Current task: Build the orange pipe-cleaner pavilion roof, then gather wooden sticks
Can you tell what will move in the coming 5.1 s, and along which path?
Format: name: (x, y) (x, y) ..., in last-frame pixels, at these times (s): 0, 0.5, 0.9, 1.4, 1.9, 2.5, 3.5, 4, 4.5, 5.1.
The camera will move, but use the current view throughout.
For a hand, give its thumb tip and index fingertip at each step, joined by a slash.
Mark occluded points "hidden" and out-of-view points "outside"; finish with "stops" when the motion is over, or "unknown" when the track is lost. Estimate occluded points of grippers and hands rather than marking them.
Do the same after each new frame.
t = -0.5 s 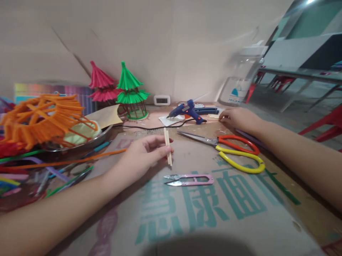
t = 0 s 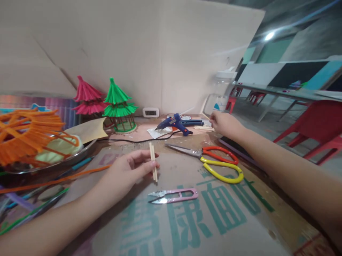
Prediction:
wooden stick: hidden (164, 159) (160, 165) (159, 167) (158, 166) hidden hidden hidden hidden hidden
wooden stick: hidden hidden hidden hidden hidden hidden (171, 143) (167, 163) hidden hidden
left hand: (165, 164)/(158, 162) (158, 160)/(157, 166) (157, 161)/(154, 167) (157, 160)/(156, 166) (162, 163)/(161, 171) (162, 161)/(159, 168) (157, 160)/(156, 169) (159, 160)/(158, 170) (159, 160)/(158, 167) (161, 160)/(158, 167)
right hand: (210, 123)/(209, 123) (158, 167)/(166, 165) (154, 179)/(163, 173) (153, 185)/(162, 179) (156, 170)/(164, 177) (207, 129)/(205, 129) (161, 151)/(165, 156) (157, 158)/(162, 168) (203, 129)/(200, 132) (204, 128)/(204, 129)

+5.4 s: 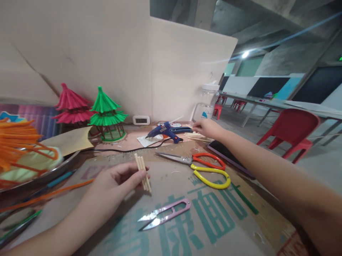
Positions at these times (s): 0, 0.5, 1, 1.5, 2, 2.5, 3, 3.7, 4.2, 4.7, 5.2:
bundle of wooden sticks: (143, 172) (142, 173) (143, 173) (148, 177) (151, 177) (144, 176) (143, 179) (144, 179) (144, 179) (144, 180) (139, 176)
wooden stick: hidden (155, 159) (158, 171) (155, 177) hidden hidden hidden hidden hidden hidden hidden
wooden stick: hidden hidden hidden hidden hidden hidden hidden hidden hidden (182, 153) (154, 167)
left hand: (150, 170)/(149, 178) (149, 170)/(149, 179) (149, 174)/(151, 177) (150, 178)/(152, 183) (149, 181)/(148, 192) (150, 178)/(147, 189) (149, 173)/(147, 189) (153, 174)/(150, 191) (152, 175)/(150, 190) (150, 174)/(148, 191) (146, 172)/(144, 185)
right hand: (193, 130)/(193, 133) (153, 163)/(153, 158) (150, 171)/(152, 177) (152, 178)/(156, 188) (148, 185)/(151, 194) (143, 191)/(142, 196) (195, 132)/(192, 133) (192, 135)/(188, 135) (193, 138)/(193, 138) (178, 147)/(174, 145) (147, 175)/(154, 178)

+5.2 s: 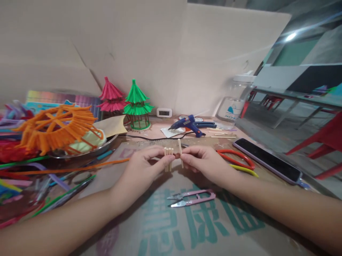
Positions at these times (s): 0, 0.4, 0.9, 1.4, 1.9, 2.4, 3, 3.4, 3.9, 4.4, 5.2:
wooden stick: (181, 153) (176, 164) (176, 167) (175, 166) (176, 166) hidden hidden hidden hidden hidden hidden
wooden stick: hidden hidden hidden hidden hidden hidden hidden hidden (196, 136) (209, 130) hidden
left hand: (175, 156)/(172, 167) (176, 159)/(171, 171) (178, 158)/(176, 165) (179, 154)/(172, 164) (178, 156)/(173, 166) (178, 152)/(173, 163) (182, 151)/(175, 163) (180, 153)/(174, 163) (175, 153)/(172, 164) stops
right hand: (175, 159)/(179, 164) (174, 167)/(174, 174) (173, 168)/(177, 177) (171, 171)/(173, 171) (168, 176)/(177, 172) (219, 125)/(216, 129) (215, 130)/(214, 129) (216, 130)/(215, 131) (195, 140)/(194, 144) (207, 138)/(214, 138) (254, 111)/(253, 108)

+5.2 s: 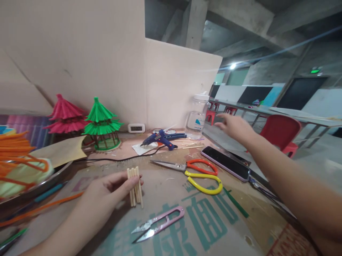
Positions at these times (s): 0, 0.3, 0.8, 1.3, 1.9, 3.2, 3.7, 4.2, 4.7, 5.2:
wooden stick: hidden hidden hidden (161, 160) (147, 175) (148, 178) (141, 184) (140, 186) (150, 185) hidden
left hand: (142, 176)/(139, 187) (143, 175)/(141, 187) (142, 177)/(140, 186) (144, 177)/(142, 189) (143, 179)/(138, 197) (144, 180)/(140, 195) (142, 181)/(139, 193) (144, 181)/(139, 195) (145, 182)/(144, 194) (147, 178)/(144, 193)
right hand: (213, 124)/(213, 122) (188, 140)/(185, 140) (189, 144)/(186, 144) (155, 159)/(162, 159) (142, 183)/(145, 183) (142, 188)/(146, 184) (141, 195)/(141, 189) (148, 184)/(143, 184) (146, 174)/(146, 178) (183, 143)/(181, 147)

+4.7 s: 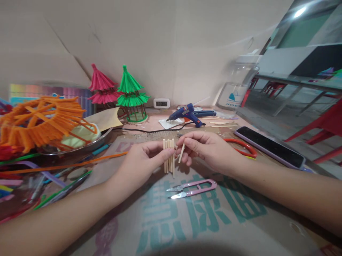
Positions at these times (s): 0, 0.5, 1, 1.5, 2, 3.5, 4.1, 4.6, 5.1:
wooden stick: hidden hidden (201, 132) (177, 153) (170, 148) hidden hidden hidden hidden
wooden stick: hidden hidden hidden hidden hidden hidden (197, 134) (181, 148) (187, 147)
right hand: (179, 141)/(177, 147) (213, 118)/(209, 122) (195, 123)/(199, 129) (175, 158)/(177, 165) (170, 162)/(174, 168) (214, 119)/(213, 120) (197, 135)/(192, 138) (177, 154)/(179, 156) (181, 146)/(176, 135)

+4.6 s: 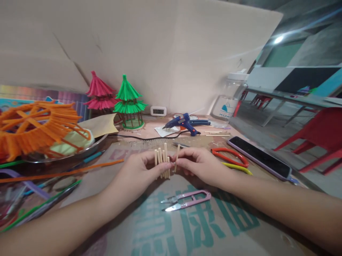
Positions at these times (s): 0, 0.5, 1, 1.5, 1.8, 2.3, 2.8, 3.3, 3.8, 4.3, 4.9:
wooden stick: (177, 158) (183, 157) (174, 170) (174, 161) (173, 161) (173, 160) (170, 161) (174, 160) hidden hidden hidden
right hand: (173, 164)/(175, 165) (177, 155)/(172, 145) (172, 165)/(181, 177) (170, 168)/(176, 179) (168, 171)/(169, 180) (168, 169)/(172, 179) (168, 172)/(171, 181) (168, 169)/(180, 180) (169, 168)/(179, 180) (202, 144)/(202, 148) (214, 132)/(212, 134)

